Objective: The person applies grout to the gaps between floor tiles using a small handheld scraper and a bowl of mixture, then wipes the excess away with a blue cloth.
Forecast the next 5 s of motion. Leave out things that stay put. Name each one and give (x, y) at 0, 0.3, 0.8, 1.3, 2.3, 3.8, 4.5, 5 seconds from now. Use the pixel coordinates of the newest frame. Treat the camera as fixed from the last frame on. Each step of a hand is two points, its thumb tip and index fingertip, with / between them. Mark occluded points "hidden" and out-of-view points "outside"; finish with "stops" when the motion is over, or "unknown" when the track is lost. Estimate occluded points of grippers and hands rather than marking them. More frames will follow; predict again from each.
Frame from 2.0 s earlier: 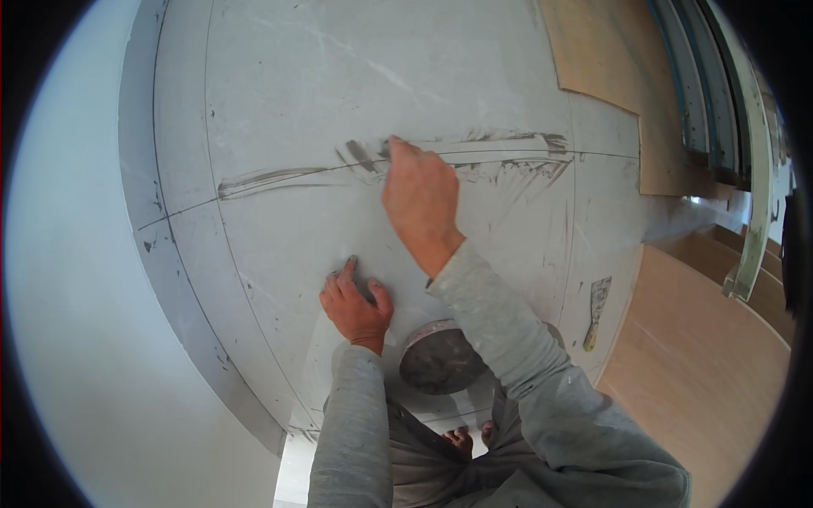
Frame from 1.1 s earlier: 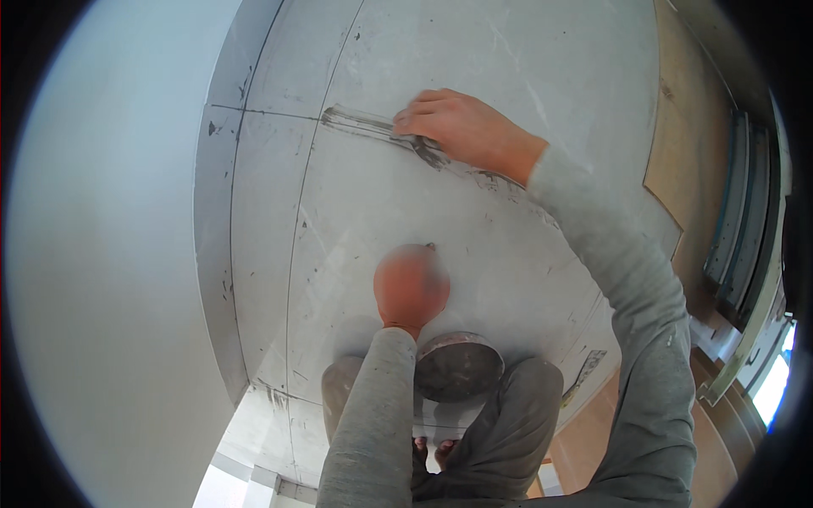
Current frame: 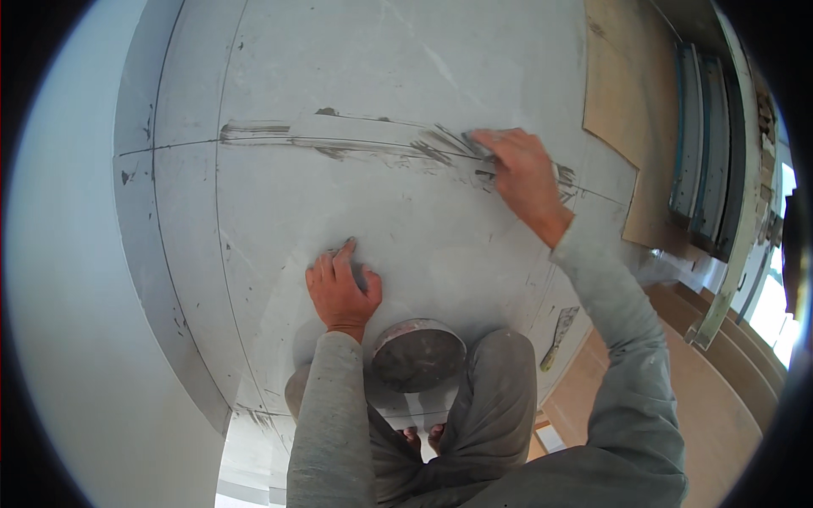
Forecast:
small grout-covered handheld scraper: (475, 144) (477, 156) (517, 188) (444, 147) (243, 191) (227, 204) (284, 141) (444, 161)
left hand: (362, 269)/(349, 242) (357, 270)/(344, 244) (355, 270)/(341, 245) (364, 270)/(349, 242) (387, 264)/(370, 247) (376, 269)/(361, 251) (372, 266)/(360, 240) (366, 269)/(354, 243)
right hand: (501, 159)/(477, 138) (497, 171)/(479, 149) (519, 205)/(518, 176) (447, 163)/(448, 137) (265, 200)/(245, 185) (241, 186)/(227, 189) (299, 125)/(282, 138) (464, 151)/(446, 158)

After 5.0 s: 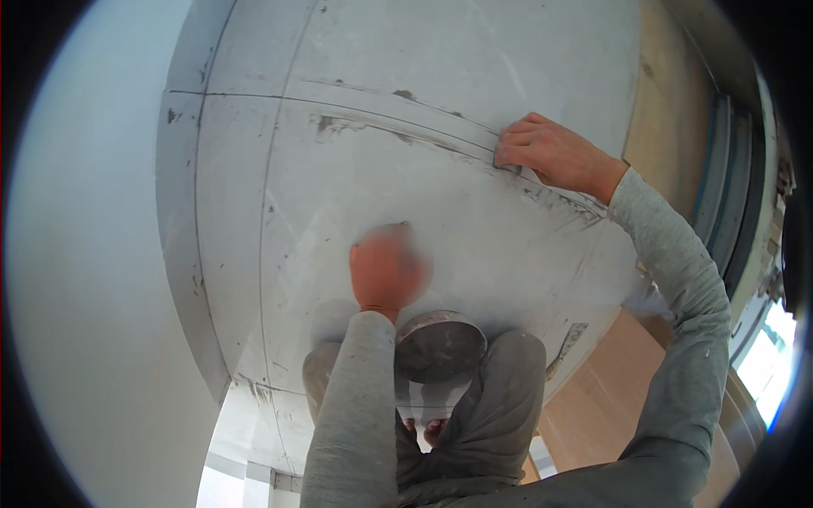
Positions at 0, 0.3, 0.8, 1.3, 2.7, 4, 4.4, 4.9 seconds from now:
small grout-covered handheld scraper: (507, 165) (595, 213) (320, 73) (470, 125) (342, 134) (355, 141) (366, 149) (548, 222)
right hand: (526, 160)/(510, 163) (613, 214)/(600, 214) (345, 60)/(323, 70) (489, 117)/(469, 122) (371, 115)/(348, 126) (421, 139)/(391, 143) (390, 134)/(373, 142) (567, 220)/(549, 218)

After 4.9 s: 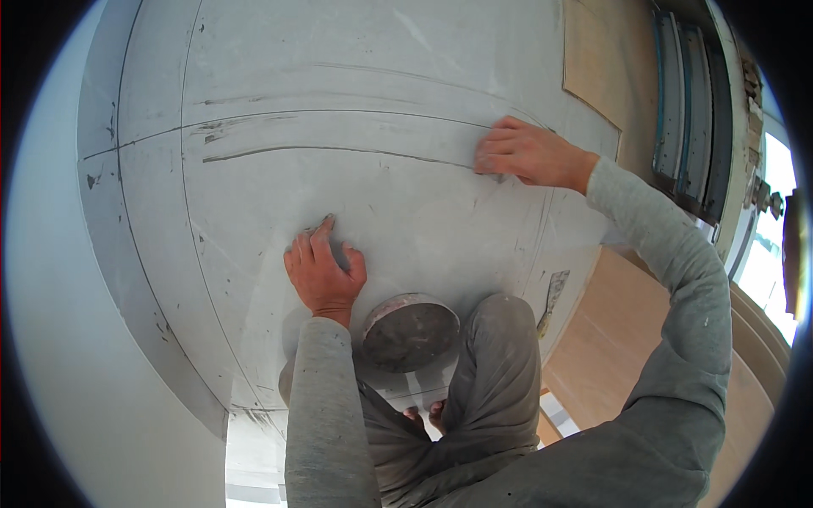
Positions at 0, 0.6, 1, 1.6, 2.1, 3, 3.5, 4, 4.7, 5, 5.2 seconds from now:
small grout-covered handheld scraper: (489, 174) (223, 145) (242, 168) (510, 193) (448, 283) (458, 283) (578, 154) (575, 168) (566, 148) (550, 178) (447, 309)
left hand: (345, 246)/(330, 220) (350, 244)/(333, 216) (353, 245)/(337, 218) (348, 247)/(334, 219) (343, 243)/(330, 212) (371, 295)/(373, 256) (308, 260)/(287, 230) (307, 258)/(282, 235) (310, 258)/(289, 232) (305, 259)/(287, 237) (321, 251)/(302, 225)
right hand: (511, 167)/(488, 170) (259, 128)/(233, 146) (265, 145)/(245, 162) (533, 190)/(507, 190) (460, 300)/(445, 280) (482, 303)/(479, 299) (582, 172)/(582, 151) (585, 179)/(581, 159) (570, 161)/(573, 145) (546, 190)/(545, 172) (463, 308)/(450, 287)

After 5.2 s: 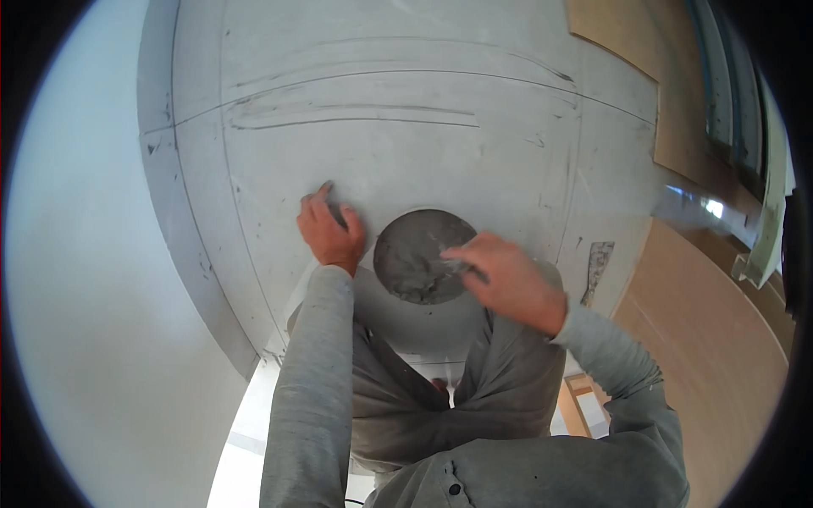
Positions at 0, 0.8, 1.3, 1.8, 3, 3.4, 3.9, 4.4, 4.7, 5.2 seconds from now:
small grout-covered handheld scraper: (455, 260) (554, 152) (598, 99) (595, 74) (575, 88) (578, 100) (604, 111) (591, 115) (612, 117) (626, 110)
left hand: (347, 205)/(329, 182) (395, 245)/(381, 204) (347, 187)/(328, 159) (351, 185)/(337, 160) stops
right hand: (473, 262)/(458, 237) (421, 297)/(420, 290) (588, 105)/(590, 95) (585, 81)/(588, 68) (592, 97)/(584, 85) (586, 113)/(582, 98) (615, 128)/(605, 104) (611, 131)/(595, 109) (626, 138)/(613, 116) (634, 132)/(623, 107)

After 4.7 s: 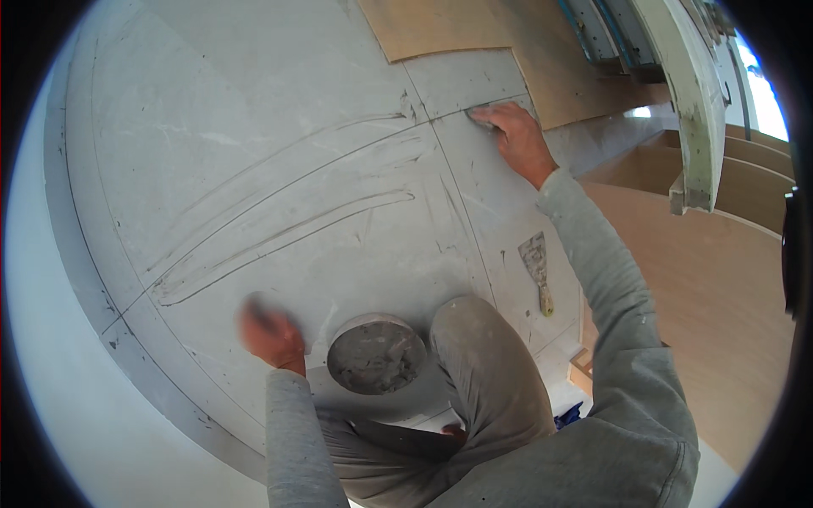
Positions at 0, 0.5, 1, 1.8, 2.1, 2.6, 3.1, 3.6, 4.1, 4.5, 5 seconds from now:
small grout-covered handheld scraper: (479, 117) (491, 99) (462, 114) (418, 104) (359, 148) (143, 295) (174, 291) (252, 253) (478, 165) (503, 84) (502, 101)
left hand: (273, 312)/(254, 297) (271, 311)/(252, 294) (271, 311)/(252, 295) (276, 308)/(257, 291) (279, 308)/(259, 293) (291, 300)/(273, 286) (292, 300)/(276, 288) (287, 295)/(271, 283) (271, 285)/(254, 277) (273, 298)/(252, 286) (272, 300)/(252, 286)
right hand: (504, 128)/(479, 115) (509, 116)/(487, 99) (471, 126)/(459, 110) (421, 115)/(416, 101) (359, 155)/(353, 140) (148, 279)/(143, 291) (180, 279)/(180, 295) (256, 236)/(250, 255) (486, 157)/(465, 166) (509, 91)/(496, 78) (520, 101)/(501, 89)

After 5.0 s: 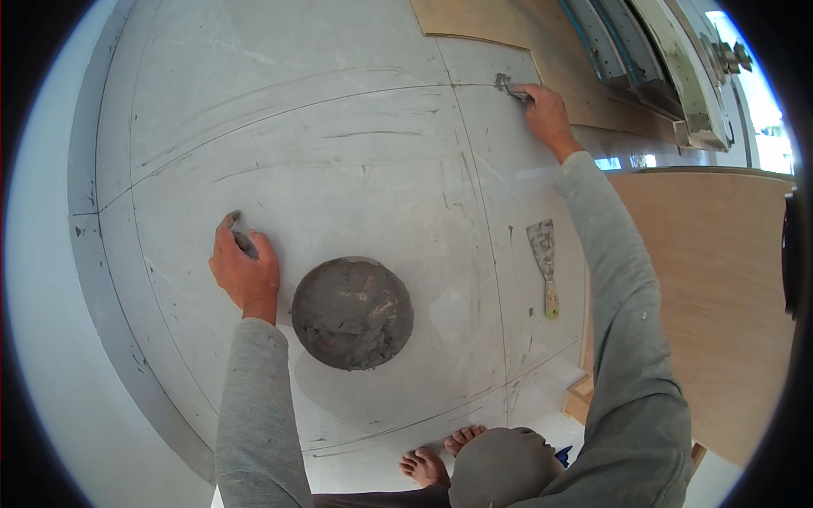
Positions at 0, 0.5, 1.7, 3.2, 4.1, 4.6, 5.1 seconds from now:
small grout-covered handheld scraper: (518, 94) (523, 77) (454, 79) (519, 317) (285, 447) (431, 408) (313, 431)
round bowl of grey grout: (352, 314) (352, 314) (352, 314) (342, 339) (323, 507) (326, 499) (338, 486)
left hand: (252, 234)/(237, 214) (253, 234)/(239, 216) (254, 232)/(237, 214) (296, 358)/(255, 335) outside outside outside
right hand: (534, 96)/(518, 82) (531, 86)/(516, 74) (463, 75)/(460, 73) (523, 324)/(515, 313) (289, 439)/(286, 445) (442, 403)/(431, 409) (309, 425)/(307, 430)

